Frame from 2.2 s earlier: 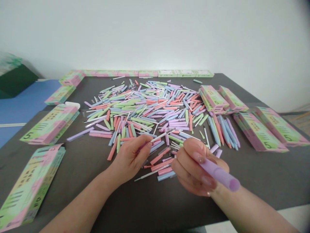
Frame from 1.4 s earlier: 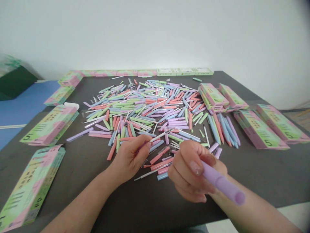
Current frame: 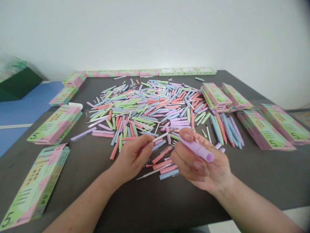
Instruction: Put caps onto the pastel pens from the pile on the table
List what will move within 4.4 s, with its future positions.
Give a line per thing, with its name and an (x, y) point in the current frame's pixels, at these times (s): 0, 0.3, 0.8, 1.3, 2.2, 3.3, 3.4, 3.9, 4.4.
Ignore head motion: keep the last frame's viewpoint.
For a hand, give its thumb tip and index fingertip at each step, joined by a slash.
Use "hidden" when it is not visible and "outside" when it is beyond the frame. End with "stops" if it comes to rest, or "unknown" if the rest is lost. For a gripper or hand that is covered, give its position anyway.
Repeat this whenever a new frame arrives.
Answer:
purple pen barrel: (196, 148) (195, 148) (185, 146) (184, 146) (183, 144) (185, 146) (187, 146) (179, 152) (173, 149)
purple pen cap with clear clip: hidden hidden hidden (155, 147) (162, 144) (163, 145) (164, 145) (152, 147) (153, 148)
white pen refill: (160, 137) (160, 137) (164, 140) (173, 141) hidden (181, 131) (182, 131) (179, 132) (170, 139)
left hand: (151, 144)/(155, 146) (151, 144)/(156, 145) (152, 147)/(160, 144) (154, 152)/(159, 137) (154, 162)/(158, 145) (149, 157)/(160, 143) (150, 157)/(162, 144) (159, 150)/(161, 144) (159, 150)/(159, 153)
right hand: (194, 147)/(191, 142) (193, 145)/(191, 143) (176, 140)/(171, 134) (161, 146)/(154, 147) (177, 132)/(173, 131) (179, 132)/(175, 130) (180, 132)/(176, 130) (167, 139)/(163, 138) (169, 133)/(154, 138)

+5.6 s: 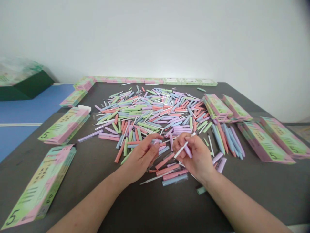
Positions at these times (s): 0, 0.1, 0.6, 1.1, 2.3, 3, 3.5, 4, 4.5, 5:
purple pen barrel: (187, 151) (182, 155) hidden hidden hidden hidden hidden hidden hidden hidden
purple pen cap with clear clip: (156, 141) (154, 138) (149, 150) (152, 152) (172, 143) (158, 141) (159, 153) (174, 159) (174, 174) (177, 150)
white pen refill: (183, 148) (178, 152) (162, 154) (171, 157) (202, 138) (182, 140) (180, 148) (176, 137) (168, 151) (178, 136)
left hand: (160, 144)/(163, 144) (158, 141)/(162, 139) (146, 136)/(146, 135) (147, 139)/(151, 140) (159, 145)/(164, 146) (162, 143)/(164, 137) (165, 147)/(165, 154) (161, 141)/(166, 146) (151, 133)/(165, 147) (174, 161)/(175, 151)
right hand: (183, 139)/(182, 147) (176, 145)/(176, 151) (155, 158)/(158, 170) (157, 166)/(152, 157) (183, 138)/(180, 135) (170, 140)/(168, 140) (174, 137)/(167, 140) (170, 139)/(171, 147) (157, 156)/(153, 153) (173, 137)/(171, 140)

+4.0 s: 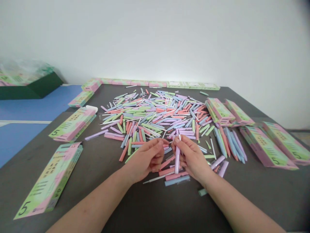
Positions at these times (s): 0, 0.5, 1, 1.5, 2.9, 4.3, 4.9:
purple pen cap with clear clip: (177, 159) (177, 174) (180, 150) (178, 155) (178, 173) (185, 169) (184, 169)
white pen refill: (180, 138) (172, 152) (181, 138) (181, 139) (179, 149) (193, 147) (193, 148)
small purple pen plunger: hidden hidden hidden hidden (160, 153) (162, 142) (164, 143)
left hand: (165, 142)/(169, 146) (156, 134)/(169, 148) (178, 161)/(178, 151) (177, 160)/(178, 151) (160, 137)/(167, 144) (162, 143)/(164, 140) (163, 145)/(164, 140)
right hand: (174, 140)/(174, 148) (161, 156)/(157, 153) (176, 138)/(174, 141) (175, 138)/(174, 144) (165, 151)/(166, 153) (177, 143)/(178, 144) (177, 143)/(177, 145)

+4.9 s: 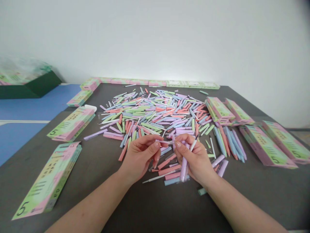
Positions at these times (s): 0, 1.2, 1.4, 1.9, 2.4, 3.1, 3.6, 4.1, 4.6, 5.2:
purple pen barrel: (187, 146) (187, 147) (187, 147) (187, 147) (185, 151) (184, 154) (185, 155) (184, 154) hidden hidden
purple pen cap with clear clip: (184, 169) (181, 169) (181, 170) (181, 169) (179, 171) (179, 174) (178, 174) (178, 173) (178, 169) (176, 156)
white pen refill: (192, 147) (193, 149) (193, 148) (194, 148) (189, 154) (189, 157) (189, 159) (187, 157) (188, 149) (188, 145)
small purple pen plunger: (163, 142) (160, 145) (161, 144) (161, 144) (160, 144) (160, 145) (160, 145) (166, 147) (160, 144) (173, 167)
left hand: (162, 144)/(163, 140) (162, 147)/(164, 143) (162, 148)/(164, 143) (163, 148)/(164, 144) (161, 146)/(162, 144) (159, 146)/(163, 145) (161, 147)/(164, 147) (162, 149)/(170, 142) (163, 144)/(166, 147) (178, 165)/(175, 170)
right hand: (177, 143)/(176, 144) (176, 145)/(175, 147) (177, 143)/(175, 145) (177, 144)/(175, 145) (173, 148)/(170, 149) (172, 151)/(169, 151) (171, 152)/(169, 152) (170, 150)/(168, 152) (174, 144)/(170, 147) (177, 139)/(175, 145)

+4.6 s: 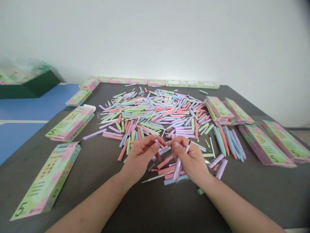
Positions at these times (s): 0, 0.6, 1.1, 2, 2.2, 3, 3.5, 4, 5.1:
purple pen barrel: hidden hidden hidden (179, 148) (178, 148) (197, 139) (188, 143) (185, 142) (199, 133)
purple pen cap with clear clip: (177, 169) (175, 155) (163, 134) (159, 137) (159, 137) (168, 142) (167, 144) (167, 144) (158, 137)
white pen refill: (187, 148) (188, 144) (187, 145) (185, 146) (184, 145) (207, 139) (194, 141) (191, 140) (201, 138)
small purple pen plunger: (160, 144) (172, 167) (164, 149) hidden hidden hidden hidden hidden hidden
left hand: (163, 144)/(165, 147) (178, 165)/(175, 170) (167, 150)/(170, 151) (164, 151)/(166, 148) (165, 153)/(166, 149) (160, 150)/(169, 140) (160, 150)/(168, 142) (160, 148)/(167, 143) (159, 138)/(161, 140)

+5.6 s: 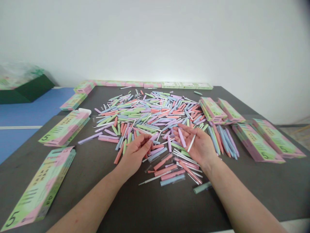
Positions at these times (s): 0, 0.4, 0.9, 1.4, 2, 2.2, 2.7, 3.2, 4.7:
purple pen barrel: (182, 137) (193, 137) hidden hidden hidden hidden (176, 149) (178, 143) hidden
white pen refill: (191, 143) (196, 140) (181, 145) (177, 148) (180, 145) (179, 145) (188, 148) (189, 144) (177, 143)
right hand: (188, 131)/(181, 125) (191, 131)/(189, 125) (177, 152)/(173, 154) (173, 153)/(172, 153) (179, 154)/(177, 155) (179, 151)/(177, 154) (177, 149)/(165, 137) (180, 140)/(174, 133) (174, 146)/(170, 143)

